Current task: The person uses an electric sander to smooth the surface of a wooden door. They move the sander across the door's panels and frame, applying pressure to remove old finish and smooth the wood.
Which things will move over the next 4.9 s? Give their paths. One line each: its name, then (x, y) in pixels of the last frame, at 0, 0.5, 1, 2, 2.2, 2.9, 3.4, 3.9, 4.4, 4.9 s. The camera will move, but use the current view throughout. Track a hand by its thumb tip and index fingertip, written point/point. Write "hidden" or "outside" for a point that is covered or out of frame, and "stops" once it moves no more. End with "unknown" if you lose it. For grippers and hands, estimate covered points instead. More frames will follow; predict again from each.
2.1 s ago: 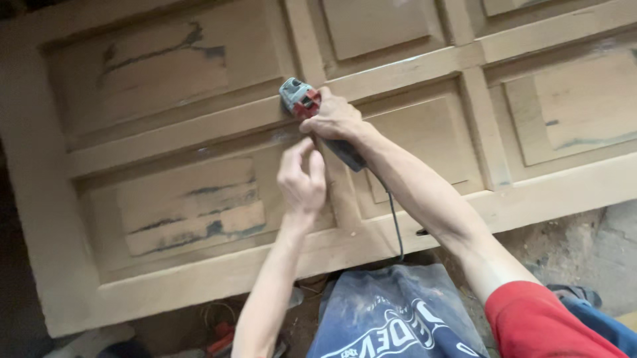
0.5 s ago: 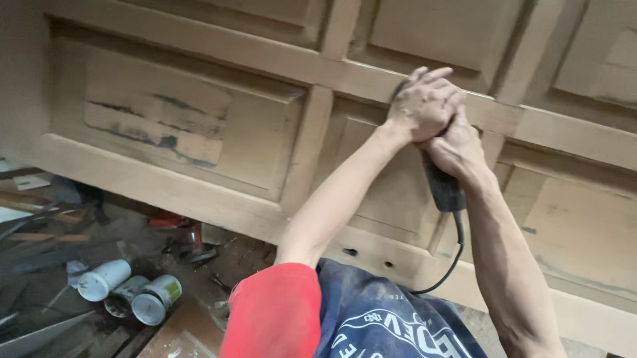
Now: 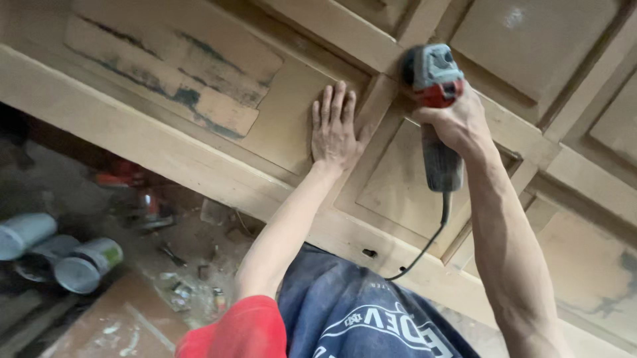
gray and red corded electric sander: (439, 116) (414, 103) (448, 128) (433, 110) (460, 127) (526, 178) (452, 136) (514, 180) (516, 171) (438, 116)
left hand: (369, 125)/(349, 90) (368, 124)/(350, 90) (370, 124)/(354, 91) (386, 126)/(363, 84) stops
right hand: (418, 114)/(440, 87) (396, 101)/(412, 77) (428, 124)/(443, 108) (421, 105)/(447, 92) (446, 121)/(468, 109) (512, 166)/(520, 160) (443, 132)/(466, 120) (498, 169)/(512, 163) (499, 161)/(508, 159) (418, 112)/(428, 100)

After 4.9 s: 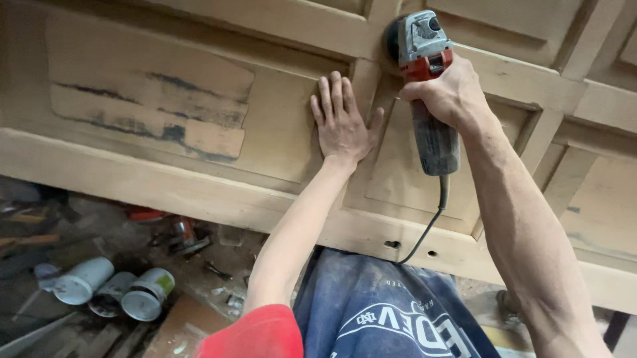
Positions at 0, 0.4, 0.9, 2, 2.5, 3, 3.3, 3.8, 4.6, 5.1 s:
gray and red corded electric sander: (429, 92) (399, 76) (571, 139) outside outside (612, 140) (609, 130) (602, 132) outside outside
left hand: (379, 110)/(341, 78) (381, 111)/(347, 77) (406, 118)/(376, 89) (524, 166)/(510, 130) stops
right hand: (405, 94)/(415, 76) (377, 82)/(393, 56) (551, 134)/(554, 117) outside (618, 148)/(628, 126) (590, 141)/(601, 115) (582, 137)/(593, 112) (576, 137)/(588, 115) (621, 153)/(630, 141) (628, 160)/outside

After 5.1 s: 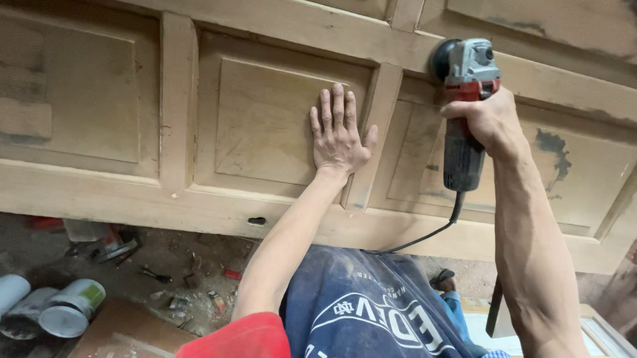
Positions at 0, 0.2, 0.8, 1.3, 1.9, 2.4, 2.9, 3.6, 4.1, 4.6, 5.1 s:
gray and red corded electric sander: (468, 112) (437, 100) (457, 102) (429, 82) (603, 147) (489, 114) (502, 114) outside (613, 137) (558, 123) outside
left hand: (373, 129)/(347, 91) (373, 130)/(347, 92) (373, 129)/(352, 94) (374, 132)/(354, 95) (430, 158)/(426, 143) (516, 81)/(513, 45) (530, 61)/(517, 60) outside outside/(632, 95) (591, 71)/(578, 75) outside
right hand: (445, 112)/(456, 97) (416, 102)/(429, 79) (432, 100)/(445, 84) (408, 86)/(425, 63) (589, 140)/(598, 121) (470, 95)/(478, 69) (495, 108)/(511, 87) outside (618, 128)/(621, 111) (556, 116)/(562, 96) outside

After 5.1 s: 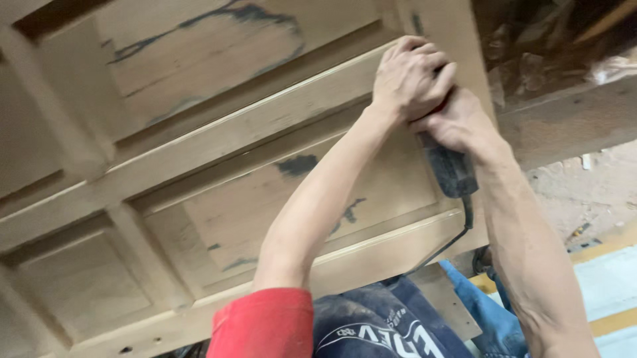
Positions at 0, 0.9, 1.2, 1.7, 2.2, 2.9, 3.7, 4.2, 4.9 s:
gray and red corded electric sander: (437, 124) (247, 188) (248, 178) (426, 114) (415, 117) (201, 199) (336, 153) (209, 194) (399, 129)
left hand: (449, 69)/(443, 68) (222, 143)/(227, 141) (223, 132)/(231, 132) (440, 55)/(436, 53) (430, 63)/(428, 58) (172, 155)/(179, 151) (335, 105)/(337, 100) (181, 151)/(189, 146) (408, 77)/(402, 76)
right hand: (410, 128)/(422, 109) (217, 199)/(241, 159) (222, 185)/(247, 146) (403, 119)/(409, 92) (392, 127)/(393, 100) (173, 209)/(191, 161) (314, 161)/(321, 141) (184, 207)/(201, 164) (376, 134)/(389, 107)

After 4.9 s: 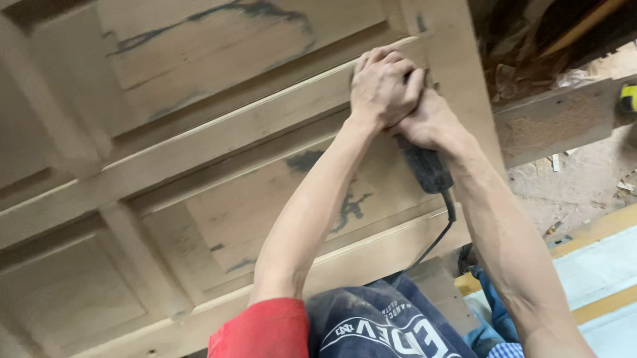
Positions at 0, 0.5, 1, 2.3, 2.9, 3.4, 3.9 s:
gray and red corded electric sander: (408, 124) (466, 89) (298, 151) (343, 149) (199, 243) (180, 333) (139, 244)
left hand: (418, 74)/(411, 73) (493, 37)/(485, 34) (299, 97)/(298, 86) (233, 198)/(206, 181) (204, 300)/(202, 292) (138, 349)/(131, 332) (88, 234)/(101, 220)
right hand: (385, 130)/(396, 104) (449, 85)/(450, 70) (275, 159)/(268, 130) (317, 152)/(324, 131) (190, 258)/(181, 236) (185, 340)/(170, 301) (138, 261)/(138, 233)

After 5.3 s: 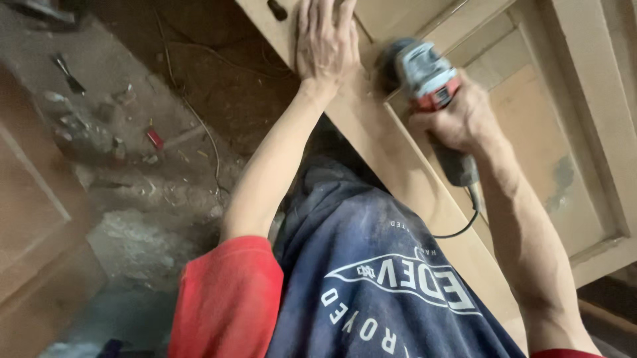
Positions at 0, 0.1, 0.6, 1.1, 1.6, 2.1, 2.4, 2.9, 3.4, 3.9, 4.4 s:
gray and red corded electric sander: (439, 111) (443, 109) (446, 113) (429, 113) (479, 88) (572, 22) (466, 92) outside outside outside outside
left hand: (348, 17)/outside (349, 16)/outside (350, 15)/outside (348, 17)/outside (382, 14)/outside outside outside outside outside outside outside
right hand: (418, 115)/(437, 81) (415, 120)/(432, 89) (407, 125)/(424, 93) (402, 123)/(429, 90) (456, 90)/(471, 67) (542, 23)/(560, 4) (452, 93)/(479, 69) outside outside outside outside

